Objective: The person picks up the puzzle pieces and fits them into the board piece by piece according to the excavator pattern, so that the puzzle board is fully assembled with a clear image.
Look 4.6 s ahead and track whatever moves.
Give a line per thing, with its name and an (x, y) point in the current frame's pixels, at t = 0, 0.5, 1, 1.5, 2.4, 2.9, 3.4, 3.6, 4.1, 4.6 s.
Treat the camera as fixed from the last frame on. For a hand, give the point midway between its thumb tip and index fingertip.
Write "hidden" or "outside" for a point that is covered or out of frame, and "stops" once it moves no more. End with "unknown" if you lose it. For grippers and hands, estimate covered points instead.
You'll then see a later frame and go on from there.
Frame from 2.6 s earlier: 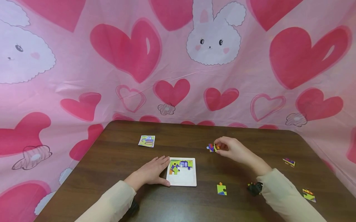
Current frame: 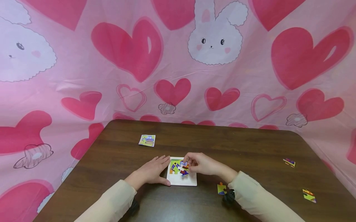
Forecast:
right hand: (185, 168) (187, 167) (185, 164) (186, 166) (184, 169) (180, 168) (179, 170) (180, 174) (180, 175) (182, 171)

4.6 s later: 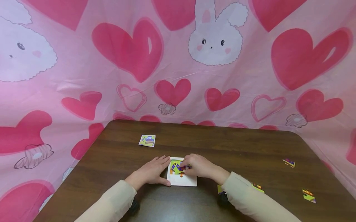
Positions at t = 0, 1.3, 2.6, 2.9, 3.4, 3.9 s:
purple and green striped edge puzzle piece: (289, 163) (289, 163) (290, 162) (287, 158) (260, 137) (223, 139)
right hand: (182, 171) (283, 141) (297, 165) (294, 161) (265, 141) (226, 142)

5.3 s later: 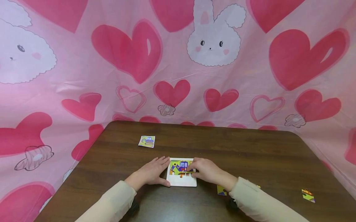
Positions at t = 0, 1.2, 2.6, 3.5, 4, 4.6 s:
green corner puzzle piece with blue patch and orange tab: (221, 190) (221, 190) (220, 187) (184, 176) (174, 179) (173, 179)
right hand: (189, 176) (198, 177) (224, 192) (187, 179) (179, 182) (177, 182)

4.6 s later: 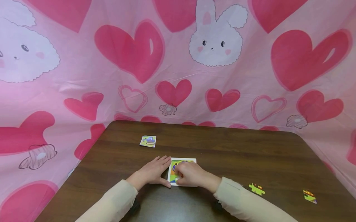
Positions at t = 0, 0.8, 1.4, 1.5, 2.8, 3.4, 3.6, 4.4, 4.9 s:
lime green edge puzzle piece with two tabs: (257, 189) (257, 189) (257, 189) (257, 189) (257, 189) (257, 189) (257, 189) (254, 180) (227, 165)
right hand: (178, 181) (173, 184) (173, 182) (173, 183) (217, 168) (255, 183) (259, 190) (257, 184) (231, 170)

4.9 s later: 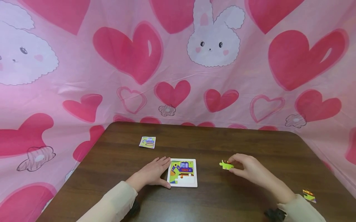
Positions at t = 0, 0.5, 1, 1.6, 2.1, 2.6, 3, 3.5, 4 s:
lime green edge puzzle piece with two tabs: (226, 165) (198, 168) (182, 178) stops
right hand: (230, 170) (201, 172) (185, 184) (182, 186) (182, 186) (189, 177) (217, 164) (257, 163) (294, 176)

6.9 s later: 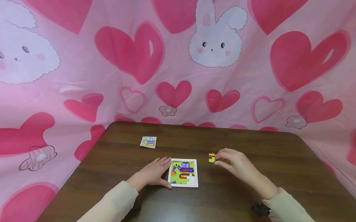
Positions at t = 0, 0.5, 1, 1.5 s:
green corner puzzle piece with red and yellow stripe: (212, 157) (194, 179) (190, 180) (190, 180)
right hand: (215, 165) (195, 182) (191, 186) (191, 186)

